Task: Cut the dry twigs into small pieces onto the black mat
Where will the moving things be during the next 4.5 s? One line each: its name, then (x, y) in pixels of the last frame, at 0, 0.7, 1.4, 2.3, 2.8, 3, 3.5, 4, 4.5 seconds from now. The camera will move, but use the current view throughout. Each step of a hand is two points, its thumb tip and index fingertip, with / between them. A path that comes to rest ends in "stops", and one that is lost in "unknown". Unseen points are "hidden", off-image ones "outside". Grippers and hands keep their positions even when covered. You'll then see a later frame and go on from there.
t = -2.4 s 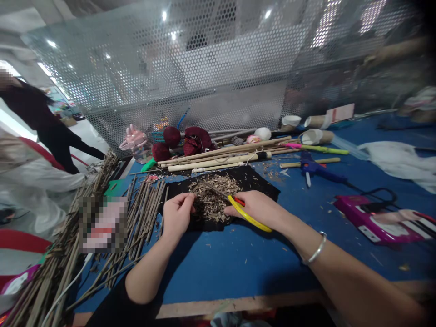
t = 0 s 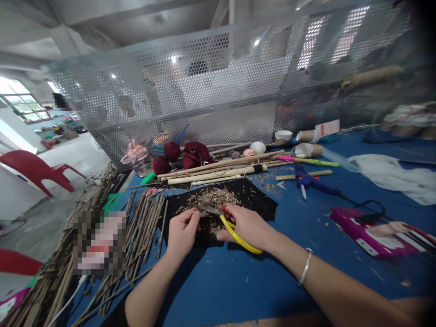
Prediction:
yellow-handled scissors: (225, 218) (225, 218) (229, 206) (236, 200) (235, 200) (235, 201) (237, 198) (235, 201) (235, 202)
left hand: (200, 211)/(201, 224) (199, 212)/(201, 225) (191, 207)/(195, 202) (198, 207)/(200, 201) (188, 209)/(183, 203) (186, 208)/(187, 200) (178, 220)/(178, 219) (182, 219)/(183, 218) (218, 220)/(215, 211)
right hand: (216, 235)/(226, 219) (217, 238)/(227, 222) (223, 219)/(233, 213) (228, 208)/(240, 207) (228, 210)/(239, 208) (228, 209)/(240, 208) (229, 205)/(242, 206) (228, 208)/(241, 209) (227, 209)/(239, 209)

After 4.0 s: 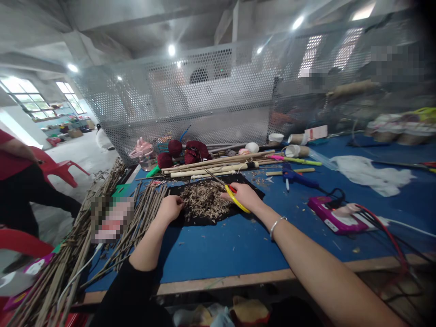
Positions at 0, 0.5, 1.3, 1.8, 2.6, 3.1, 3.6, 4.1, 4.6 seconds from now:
yellow-handled scissors: (228, 189) (228, 190) (222, 199) (222, 200) (233, 195) (240, 180) stops
pile of cut twig pieces: (205, 201) (207, 198) (208, 198) (208, 198) (208, 198) (211, 197) (212, 194) (212, 194) (207, 192)
left hand: (183, 205)/(183, 204) (213, 204)/(212, 198) (200, 191)/(199, 192) (202, 193)/(201, 192) (198, 174)/(201, 173) (217, 193)/(221, 185) (205, 186)/(207, 187) (197, 187)/(200, 181) (231, 204)/(225, 186)
right hand: (222, 194)/(233, 196) (221, 195)/(232, 197) (216, 211)/(224, 199) (216, 207)/(231, 207) (227, 206)/(238, 201) (230, 190)/(237, 185) stops

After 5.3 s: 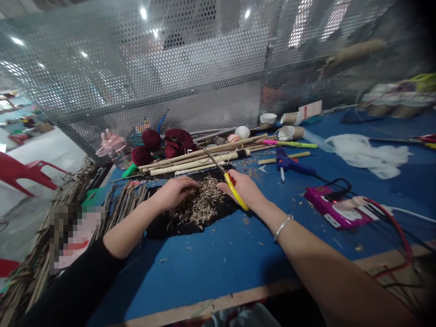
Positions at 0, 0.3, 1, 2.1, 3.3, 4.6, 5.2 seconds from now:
left hand: (194, 191)/(200, 189) (190, 194)/(200, 186) (204, 208)/(205, 207) (208, 196)/(205, 196) (159, 182)/(158, 178) (157, 190)/(160, 187) (149, 205)/(145, 199)
right hand: (218, 185)/(228, 184) (218, 183)/(229, 185) (219, 183)/(231, 184) (225, 174)/(234, 181) (221, 179)/(232, 183) (214, 189)/(226, 191) (215, 186)/(226, 189)

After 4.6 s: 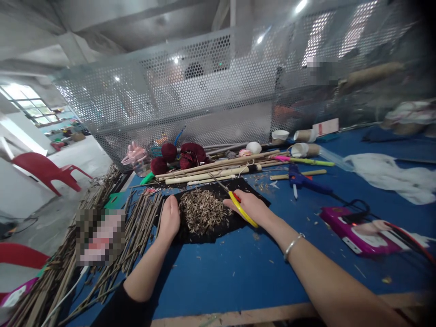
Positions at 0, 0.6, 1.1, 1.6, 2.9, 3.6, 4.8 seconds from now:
yellow-handled scissors: (232, 195) (233, 191) (233, 192) (234, 192) (235, 192) (234, 191) (237, 187)
pile of cut twig pieces: (203, 211) (204, 211) (207, 211) (205, 212) (214, 211) stops
left hand: (172, 198)/(174, 195) (165, 210)/(161, 205) (182, 204)/(172, 195) (196, 181)/(196, 190) (213, 231)/(197, 192) (183, 198)/(177, 192) (209, 187)/(210, 188)
right hand: (225, 201)/(237, 204) (225, 198)/(237, 202) (226, 197)/(237, 202) (227, 197)/(237, 201) (226, 198)/(238, 202) (227, 197)/(238, 200) (230, 194)/(240, 194)

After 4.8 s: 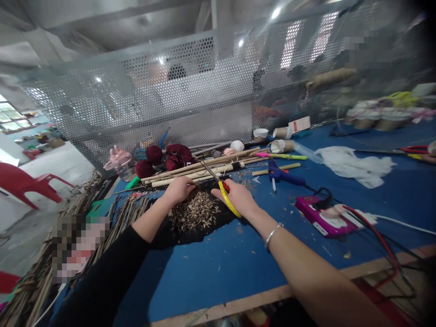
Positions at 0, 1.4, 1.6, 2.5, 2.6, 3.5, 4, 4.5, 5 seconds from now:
yellow-handled scissors: (221, 184) (208, 210) (208, 211) (208, 213) (208, 213) (199, 200) (202, 194) (203, 192) (207, 204)
pile of cut twig pieces: (196, 211) (183, 211) stops
left hand: (194, 187)/(196, 188) (181, 206)/(183, 212) (181, 207)/(182, 212) (186, 210)/(186, 215) (186, 211)/(186, 217) (189, 209)/(190, 214) (187, 210)/(185, 207) (192, 215)/(192, 209) (171, 202)/(169, 203)
right hand: (214, 192)/(224, 191) (202, 224)/(214, 215) (203, 224)/(219, 219) (203, 229)/(216, 218) (204, 227)/(219, 220) (189, 214)/(197, 206) (190, 211)/(197, 204) (186, 210)/(198, 203) (200, 219)/(209, 205)

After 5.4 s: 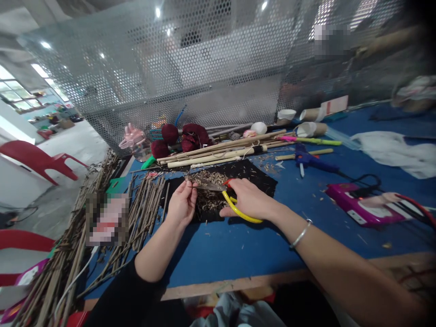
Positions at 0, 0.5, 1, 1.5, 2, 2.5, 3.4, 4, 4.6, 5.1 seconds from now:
yellow-handled scissors: (226, 193) (225, 193) (227, 195) (229, 190) (226, 193) (226, 194) (228, 196) (234, 184) (239, 175) (240, 172)
pile of cut twig pieces: (208, 190) (208, 190) (208, 190) (208, 190) (208, 190) (208, 190) (208, 190) (208, 190) (212, 196) (216, 197)
left hand: (192, 182)/(190, 182) (202, 185)/(199, 186) (202, 186)/(199, 187) (199, 185)/(197, 184) (197, 186)/(196, 184) (201, 186)/(199, 187) (203, 189)/(200, 188) (199, 188)/(197, 185) (204, 171)/(200, 179) (213, 174)/(212, 171)
right hand: (222, 214)/(227, 192) (218, 209)/(227, 195) (219, 205)/(235, 205) (222, 199)/(238, 199) (219, 209)/(232, 198) (221, 209)/(233, 199) (221, 204)/(240, 207) (226, 194)/(241, 193) (232, 182)/(242, 180) (233, 180)/(243, 177)

